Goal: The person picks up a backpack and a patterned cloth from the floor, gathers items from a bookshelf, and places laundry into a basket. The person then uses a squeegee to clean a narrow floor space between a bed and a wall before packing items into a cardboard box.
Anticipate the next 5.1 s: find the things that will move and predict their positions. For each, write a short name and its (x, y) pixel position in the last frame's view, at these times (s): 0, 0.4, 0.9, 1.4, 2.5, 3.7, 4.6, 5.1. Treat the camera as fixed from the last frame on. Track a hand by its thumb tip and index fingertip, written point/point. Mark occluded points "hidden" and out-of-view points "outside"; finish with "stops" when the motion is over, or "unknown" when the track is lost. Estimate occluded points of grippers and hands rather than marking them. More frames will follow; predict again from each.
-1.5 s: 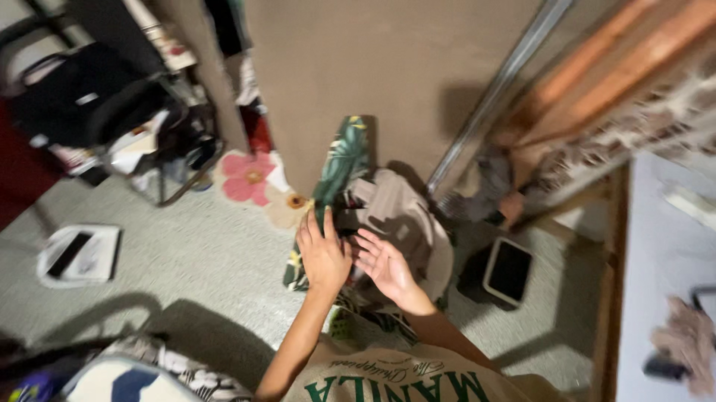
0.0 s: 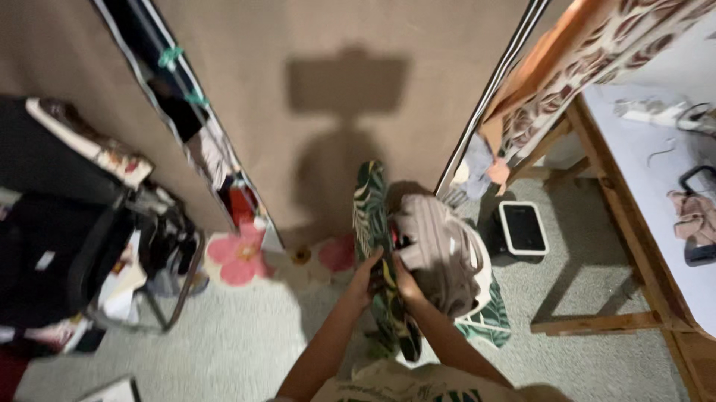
chair with green leaf-patterned cover: (383, 262) (388, 269) (361, 293) (346, 343) (295, 363) outside (358, 367) (358, 367)
taupe backpack: (436, 255) (440, 258) (414, 303) (394, 332) (347, 339) (249, 373) (249, 373) hidden
left hand: (379, 249)/(388, 261) (399, 262)/(402, 268) (363, 301)/(362, 303) (341, 341)/(340, 327) (268, 318)/(275, 339) (151, 344)/(179, 344) (320, 182)/(334, 184) (416, 194)/(430, 197)
right hand: (400, 256)/(383, 268) (405, 271)/(391, 274) (373, 302)/(354, 305) (351, 351)/(344, 344) (274, 394)/(284, 386) (185, 357)/(198, 370) (320, 180)/(327, 192) (427, 184)/(431, 193)

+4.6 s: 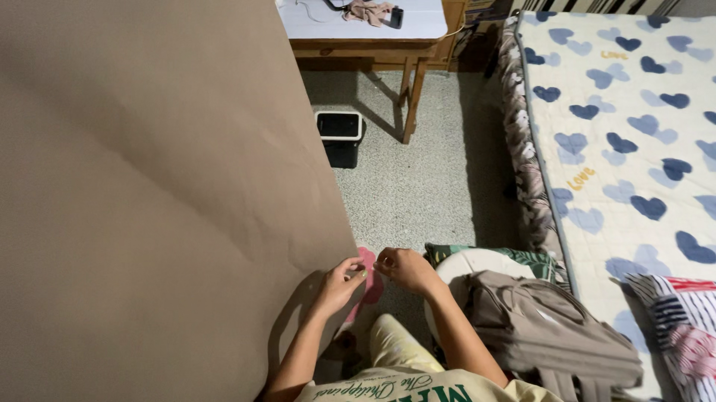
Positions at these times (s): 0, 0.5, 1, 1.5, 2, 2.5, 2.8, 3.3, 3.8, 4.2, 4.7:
small black bottle: (396, 18) (396, 18) (396, 18) (396, 18) (392, 15) (408, 40) (442, 23) (482, 2) outside outside outside
left hand: (364, 273)/(360, 260) (375, 178)/(372, 169) (399, 95)/(396, 90) (395, 29)/(392, 25) (394, 18)/outside (408, 27)/(410, 19) (443, 13)/(440, 5) outside outside outside outside
right hand: (376, 265)/(383, 261) (378, 162)/(380, 162) (417, 86)/(420, 90) (412, 11)/(414, 14) outside (414, 9)/(415, 7) outside outside outside outside outside

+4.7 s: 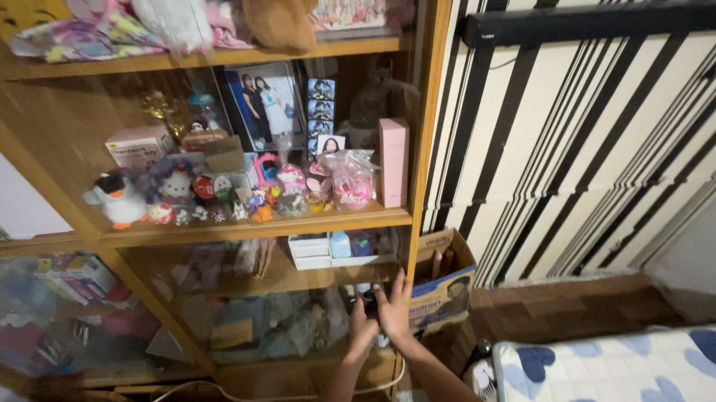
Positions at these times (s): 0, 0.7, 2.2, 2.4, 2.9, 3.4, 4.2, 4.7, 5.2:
small black bottle: (367, 299) (358, 292) (373, 256) (373, 255) (372, 260) (375, 263) (366, 262) stops
sliding glass cabinet door: (336, 288) (305, 293) (289, 295) (289, 295) (289, 295) (289, 295) (284, 299) (323, 295) (345, 293)
left hand: (380, 306)/(374, 292) (365, 290)/(358, 281) (377, 264)/(360, 255) (377, 260)/(361, 252) (385, 266)/(362, 258) (386, 270)/(363, 263) (345, 290)/(325, 287) (321, 283)/(303, 285) (285, 284)/(254, 283)
right hand: (378, 287)/(403, 268) (359, 283)/(372, 271) (372, 259)/(377, 243) (374, 252)/(378, 238) (376, 260)/(377, 242) (375, 267)/(379, 257) (353, 287)/(352, 288) (381, 283)/(382, 282) (332, 320)/(342, 316)

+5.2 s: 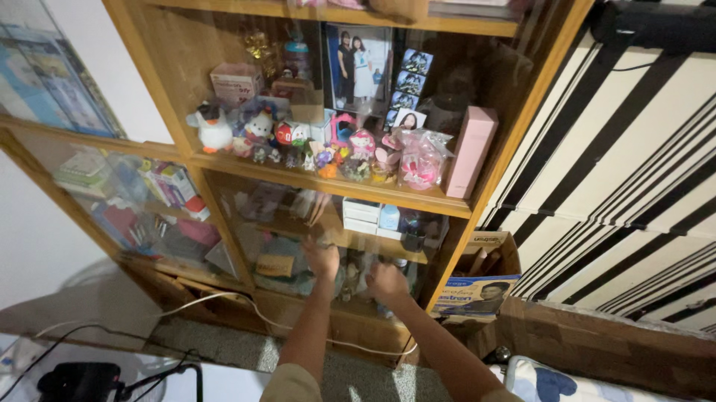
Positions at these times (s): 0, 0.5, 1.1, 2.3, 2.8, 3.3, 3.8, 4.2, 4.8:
left hand: (333, 235)/(306, 226) (341, 248)/(312, 230) (343, 364)/(336, 354) outside unknown
right hand: (367, 279)/(376, 279) (367, 257)/(373, 255) (362, 352)/(358, 346) outside outside outside outside outside outside

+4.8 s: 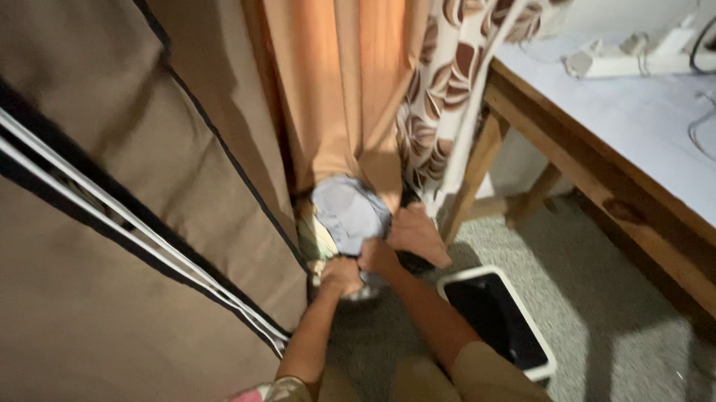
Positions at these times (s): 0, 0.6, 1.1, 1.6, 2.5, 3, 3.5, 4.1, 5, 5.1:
beige plastic laundry basket: (358, 234) (372, 277) (381, 286) stops
grey garment: (352, 214) (370, 255) (382, 263) (378, 270) (381, 259) (384, 246) (377, 244) (384, 252) outside outside
salmon pink garment: (418, 234) (418, 234) (440, 317) (439, 313) (439, 313) (406, 291) (404, 273) (395, 280) (399, 288) (399, 288)
orange curtain: (341, 89) (341, 89) (341, 89) (366, 127) (344, 94) stops
left hand: (353, 285)/(349, 279) (358, 329)/(358, 323) (393, 307)/(383, 263) (393, 271)/(389, 236) (397, 294)/(386, 296) (387, 258)/(377, 257) (368, 330)/(360, 276) (371, 304)/(360, 275) (445, 345)/(430, 342) (443, 349)/(427, 348)
right hand: (360, 263)/(366, 261) (376, 337)/(382, 324) (432, 317)/(462, 294) (404, 248)/(420, 237) (394, 260)/(407, 238) (413, 291)/(412, 280) (380, 319)/(390, 268) (380, 311)/(378, 275) (446, 298)/(448, 308) (444, 307)/(446, 317)

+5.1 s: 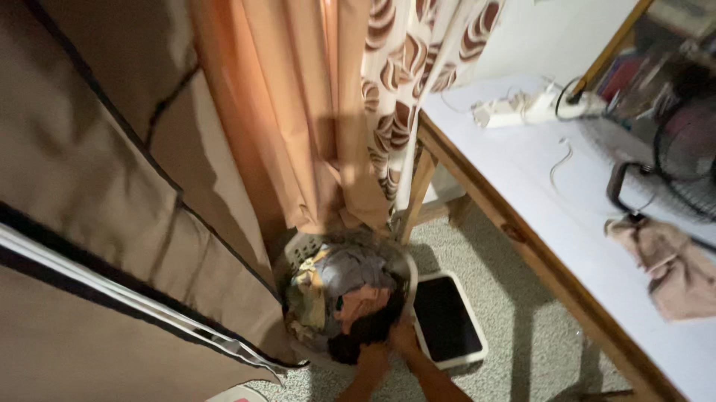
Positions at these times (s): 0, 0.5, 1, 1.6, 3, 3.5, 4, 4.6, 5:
beige plastic laundry basket: (349, 299) (365, 337) outside outside outside stops
black trash bin with white rim: (445, 320) (445, 320) (445, 320) (445, 320) (445, 320) (445, 320) (450, 322) (438, 340) outside
left hand: (399, 345)/(387, 345) outside outside outside outside outside/(481, 401) (452, 333)/(433, 327) (431, 343)/(419, 342) outside
right hand: (399, 310)/(401, 317) (409, 365)/(415, 372) outside outside outside outside/(543, 381) (484, 321)/(500, 318) (472, 331)/(463, 337) (460, 392)/outside

